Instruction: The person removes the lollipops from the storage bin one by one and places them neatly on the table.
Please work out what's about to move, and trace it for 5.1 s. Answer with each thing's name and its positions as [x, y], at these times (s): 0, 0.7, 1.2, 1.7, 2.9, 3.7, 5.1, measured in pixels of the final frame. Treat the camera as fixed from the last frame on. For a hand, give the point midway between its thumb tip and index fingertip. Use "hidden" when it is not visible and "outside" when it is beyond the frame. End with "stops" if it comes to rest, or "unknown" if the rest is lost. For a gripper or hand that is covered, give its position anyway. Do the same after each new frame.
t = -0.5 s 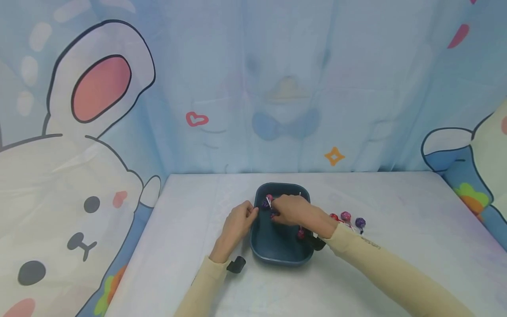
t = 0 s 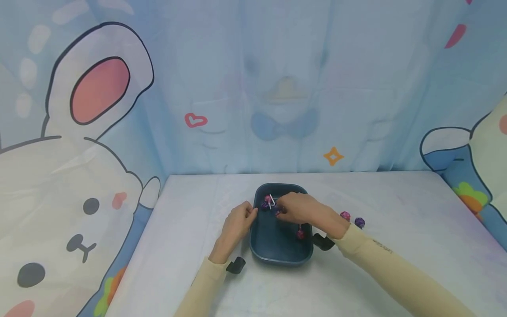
purple lollipop: [278, 210] [291, 205] [300, 198] [312, 197] [331, 207] stops
right hand: [292, 214] [304, 209] [312, 205] [325, 202] [343, 208] [342, 204] [321, 193]

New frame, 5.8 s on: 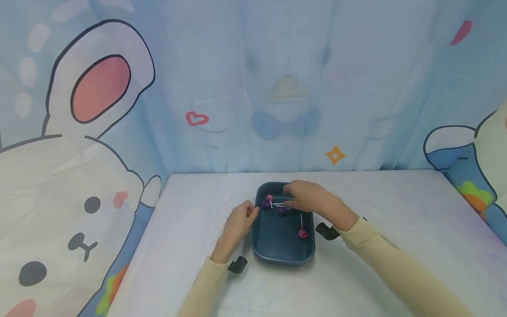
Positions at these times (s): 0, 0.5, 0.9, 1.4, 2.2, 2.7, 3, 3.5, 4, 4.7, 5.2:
purple lollipop: [282, 210] [282, 210] hidden hidden [282, 206] [284, 205] [288, 203] [296, 199] [308, 198] [325, 197] [338, 199]
right hand: [298, 200] [296, 209] [296, 210] [296, 210] [296, 209] [297, 207] [302, 205] [308, 202] [319, 201] [338, 202] [349, 203]

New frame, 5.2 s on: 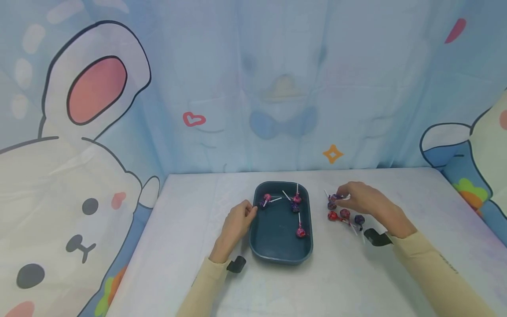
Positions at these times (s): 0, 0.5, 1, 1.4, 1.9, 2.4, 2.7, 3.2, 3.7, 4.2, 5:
right hand: [346, 201] [352, 204] [353, 206] [354, 205] [349, 193] [340, 191] [333, 190] [314, 189] [305, 201] stops

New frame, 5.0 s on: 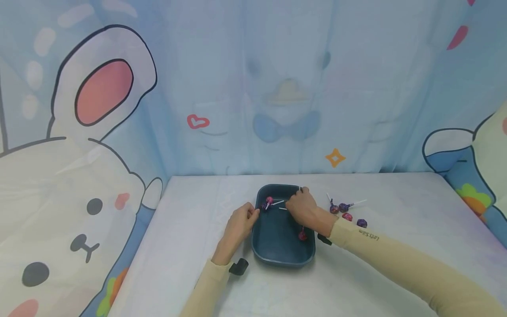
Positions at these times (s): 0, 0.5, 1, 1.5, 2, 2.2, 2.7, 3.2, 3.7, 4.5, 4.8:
purple lollipop: hidden hidden hidden hidden [300, 205] [305, 204] [318, 203] [328, 204] [340, 206] [357, 210] [357, 209]
right hand: [307, 208] [307, 207] [306, 207] [307, 208] [312, 207] [316, 206] [328, 206] [339, 207] [349, 210] [365, 213] [366, 212]

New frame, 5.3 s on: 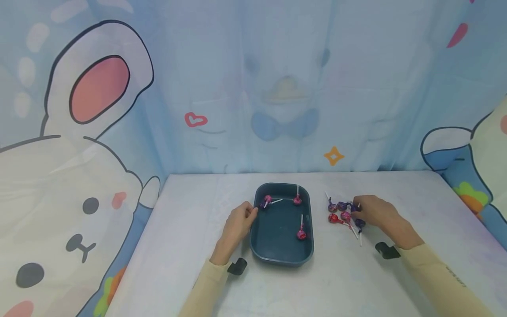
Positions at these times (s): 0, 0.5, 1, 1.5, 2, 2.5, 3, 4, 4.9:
right hand: [363, 212] [363, 201] [352, 199] [337, 198] [311, 196] [292, 200] [288, 204] [278, 203] [278, 204]

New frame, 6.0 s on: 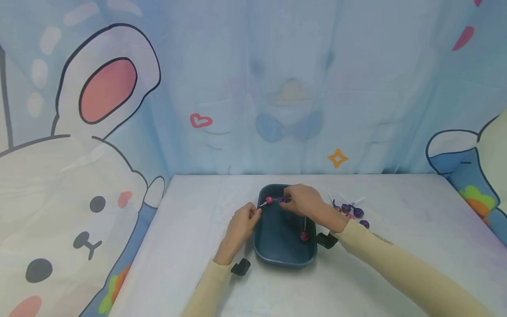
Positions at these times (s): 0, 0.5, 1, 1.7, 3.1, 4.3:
purple lollipop: [284, 200] [301, 192] [321, 191] [364, 198] [369, 212] [369, 212]
right hand: [296, 201] [315, 195] [335, 193] [375, 199] [360, 184] [293, 187]

